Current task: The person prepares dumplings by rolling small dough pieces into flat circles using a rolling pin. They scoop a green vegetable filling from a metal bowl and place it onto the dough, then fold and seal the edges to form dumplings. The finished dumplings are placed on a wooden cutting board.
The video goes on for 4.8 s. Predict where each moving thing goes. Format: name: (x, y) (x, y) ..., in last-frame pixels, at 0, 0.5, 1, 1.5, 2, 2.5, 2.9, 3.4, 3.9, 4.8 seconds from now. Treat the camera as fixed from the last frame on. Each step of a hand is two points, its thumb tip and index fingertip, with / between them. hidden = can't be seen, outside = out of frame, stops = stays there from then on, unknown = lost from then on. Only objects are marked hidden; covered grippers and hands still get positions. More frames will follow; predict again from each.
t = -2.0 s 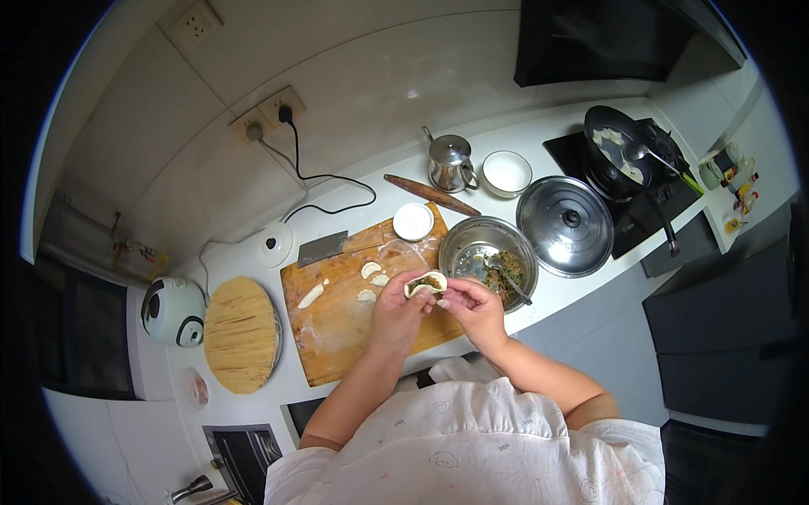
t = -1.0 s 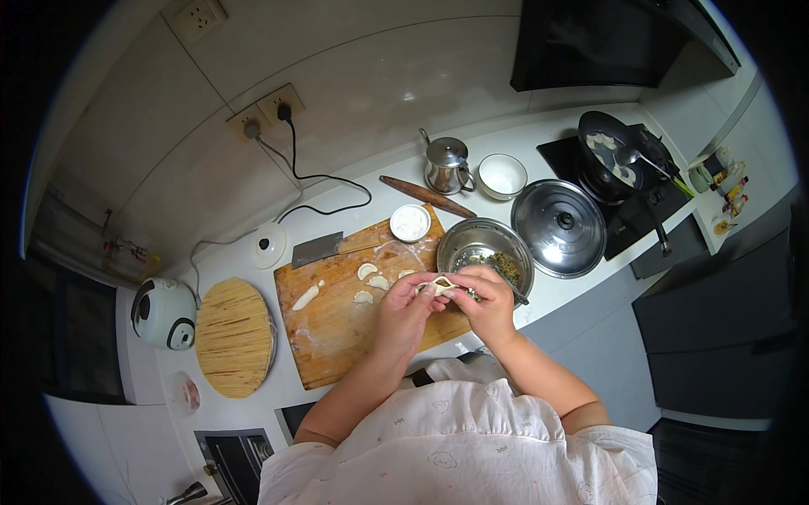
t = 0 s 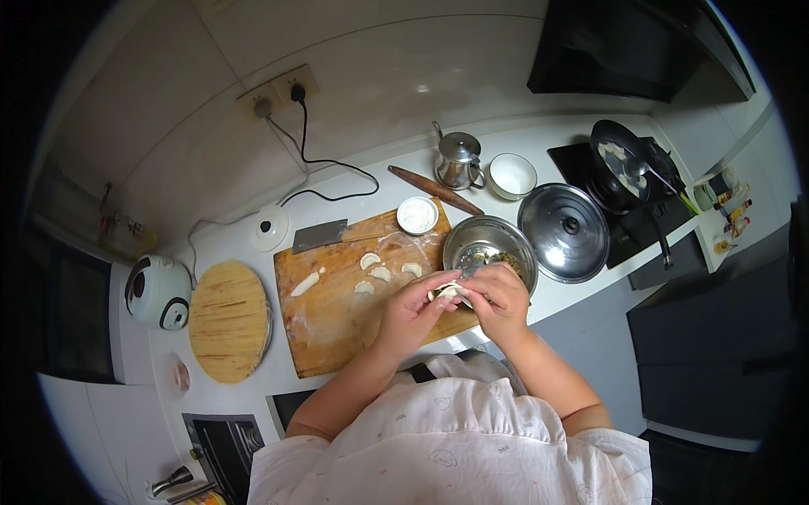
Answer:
filled dumpling: (449, 293) (440, 290) (447, 296) (442, 298) (439, 300) (444, 303) (444, 292) (447, 306) (447, 309) (434, 291)
left hand: (446, 297)/(454, 272) (439, 294)/(438, 257) (450, 304)/(444, 259) (437, 304)/(440, 262) (438, 309)/(440, 263) (448, 311)/(449, 275) (445, 302)/(451, 284) (447, 306)/(456, 289) (445, 308)/(452, 291) (436, 291)/(439, 270)
right hand: (463, 291)/(462, 280) (453, 299)/(451, 279) (456, 292)/(455, 282) (449, 305)/(444, 284) (447, 311)/(447, 295) (451, 304)/(450, 291) (449, 299)/(447, 280) (447, 295)/(445, 280) (442, 295)/(440, 286) (445, 287)/(452, 288)

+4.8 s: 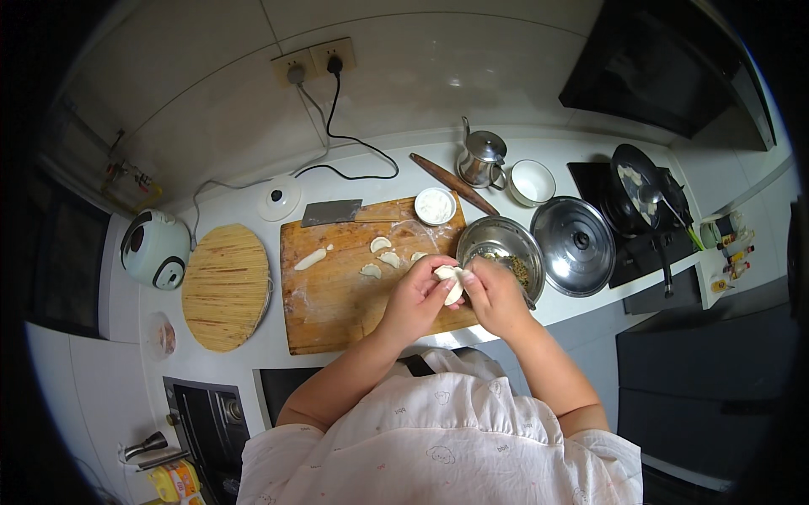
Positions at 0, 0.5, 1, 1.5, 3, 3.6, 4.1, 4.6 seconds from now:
filled dumpling: (451, 283) (446, 281) (436, 277) (426, 275) (364, 321) (408, 276) stops
short dough log: (311, 259) (311, 259) (311, 259) (311, 259) (311, 259) (315, 259) (307, 288) (302, 293)
tiny dough scrap: (330, 247) (330, 247) (330, 247) (330, 247) (330, 247) (330, 247) (330, 245) (333, 292)
left hand: (453, 283)/(458, 262) (444, 279)/(452, 263) (440, 279)/(447, 263) (427, 279)/(431, 255) (360, 306)/(372, 299) (320, 270)/(312, 258) (312, 295)/(316, 287) (310, 295)/(318, 291)
right hand: (463, 280)/(469, 282) (457, 284)/(465, 283) (454, 286)/(459, 285) (442, 289)/(449, 289) (368, 325)/(362, 308) (416, 281)/(412, 271) (345, 257)/(335, 245) (342, 296)/(337, 289)

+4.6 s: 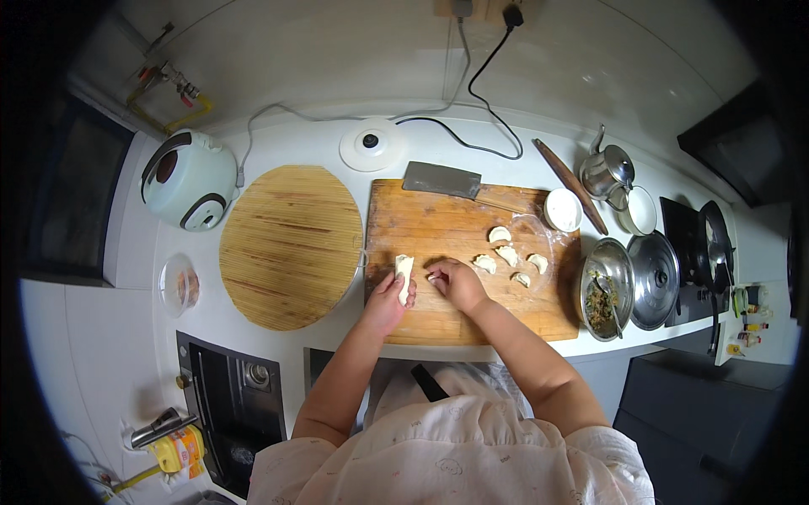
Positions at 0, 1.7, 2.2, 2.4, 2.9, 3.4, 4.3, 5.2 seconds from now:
short dough log: (403, 276) (534, 325) (580, 298) (556, 292) (454, 285) (383, 272) hidden hidden
round bamboo mat lid: (291, 247) (291, 247) (291, 247) (291, 247) (291, 237) (289, 229) (232, 210) (264, 246)
left hand: (402, 275)/(412, 271) (504, 303)/(526, 296) (436, 303)/(444, 290) (362, 311)/(352, 293) (275, 310)/(278, 310) (256, 291)/(262, 292) (187, 308)/(194, 292) (236, 321)/(244, 305)
right hand: (437, 280)/(432, 272) (511, 321)/(509, 302) (564, 275)/(553, 279) (563, 261)/(541, 267) (471, 260)/(457, 236) (398, 253)/(391, 246) (309, 268)/(302, 247) (402, 244)/(403, 242)

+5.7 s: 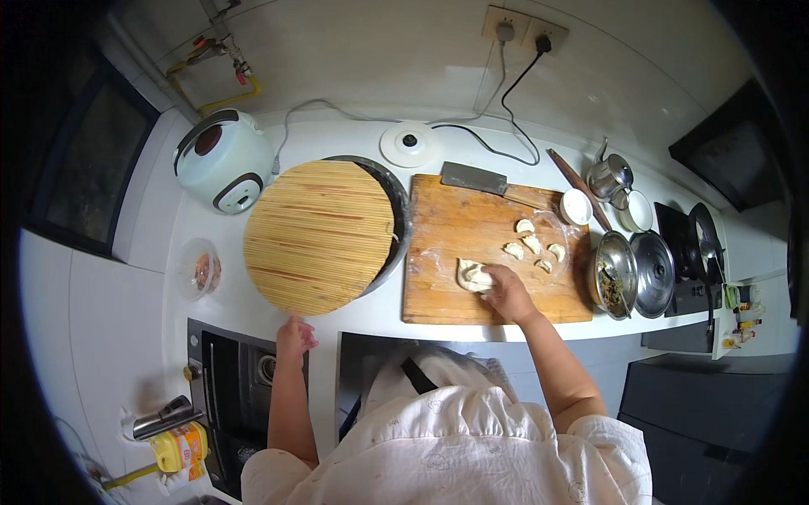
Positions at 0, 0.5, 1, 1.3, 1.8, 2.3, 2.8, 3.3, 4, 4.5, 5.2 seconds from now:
large dough lump: (474, 275) (478, 275) (454, 293) (449, 277) (466, 289) (462, 282) (480, 282) (459, 284) (454, 279) (432, 273) (478, 287)
left hand: (296, 309)/(310, 324) (468, 275)/(454, 258) (454, 298)/(451, 293) (451, 297)/(442, 283) (462, 292)/(450, 279) (453, 305)/(440, 292) (470, 290)/(468, 270) (438, 307)/(429, 288) (448, 287)/(437, 268) (437, 311)/(417, 292) (471, 292)/(471, 274)
right hand: (490, 290)/(487, 269) (503, 263)/(499, 274) (460, 278)/(458, 274) (455, 244)/(458, 246) (473, 256)/(472, 267) (459, 253)/(462, 254) (492, 237)/(481, 249) (461, 270)/(459, 264) (462, 245)/(453, 256) (432, 251)/(435, 247) (484, 268)/(481, 272)

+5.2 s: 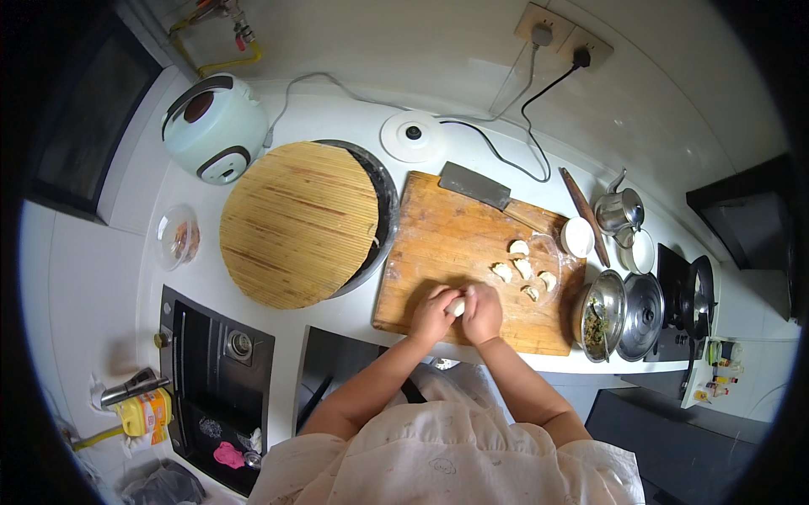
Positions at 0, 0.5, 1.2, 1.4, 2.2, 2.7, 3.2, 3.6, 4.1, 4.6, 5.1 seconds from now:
large dough lump: (458, 306) (440, 268) (449, 304) (450, 294) (452, 296) (445, 282) (467, 303) (449, 291) (451, 274) (446, 302) (447, 270)
left hand: (450, 307)/(454, 289) (437, 291)/(428, 270) (437, 309)/(439, 284) (423, 312)/(419, 290) (459, 304)/(454, 285) (438, 307)/(425, 282) (460, 302)/(460, 281) (428, 312)/(425, 285) (454, 292)/(435, 267) (437, 314)/(438, 290) (445, 297)/(433, 278)
right hand: (468, 288)/(464, 290) (452, 234)/(454, 241) (460, 289)/(456, 282) (461, 273)/(461, 272) (459, 283)/(464, 284) (448, 248)/(452, 251) (478, 258)/(468, 269) (455, 277)/(458, 278) (475, 239)/(465, 257) (455, 298)/(453, 288) (463, 237)/(465, 243)

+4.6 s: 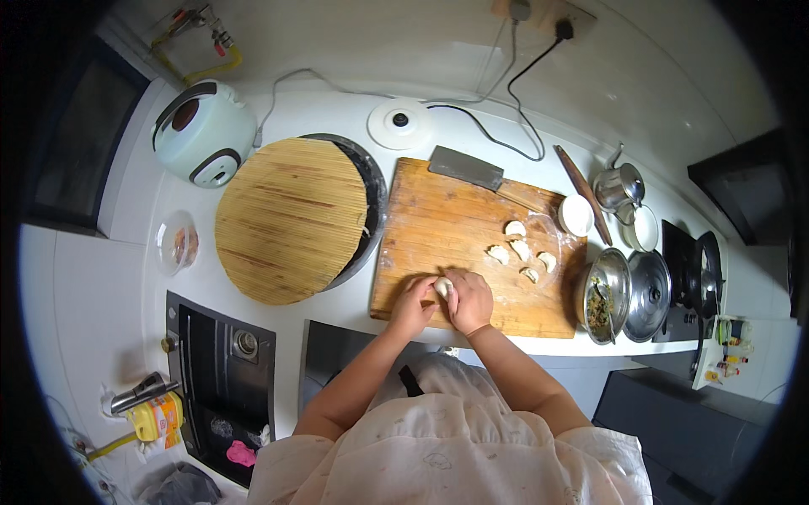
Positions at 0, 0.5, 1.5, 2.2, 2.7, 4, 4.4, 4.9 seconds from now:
round bamboo mat lid: (291, 221) (291, 221) (291, 221) (291, 221) (291, 221) (285, 222) (294, 214) (282, 190)
large dough lump: (444, 288) (444, 255) (446, 267) (451, 303) (444, 260) (417, 263) (397, 224) (350, 231)
left hand: (435, 300)/(435, 276) (442, 283)/(430, 264) (428, 292)/(419, 271) (441, 306)/(448, 289) (418, 295)/(418, 280) (272, 275)/(249, 268) (257, 272)/(261, 264) (240, 262)/(246, 253)
right hand: (451, 283)/(449, 273) (457, 220)/(460, 227) (451, 238)/(454, 243) (454, 295)/(453, 281) (447, 240)/(452, 240) (414, 261)/(416, 242) (399, 219)/(401, 202) (385, 218)/(388, 193)

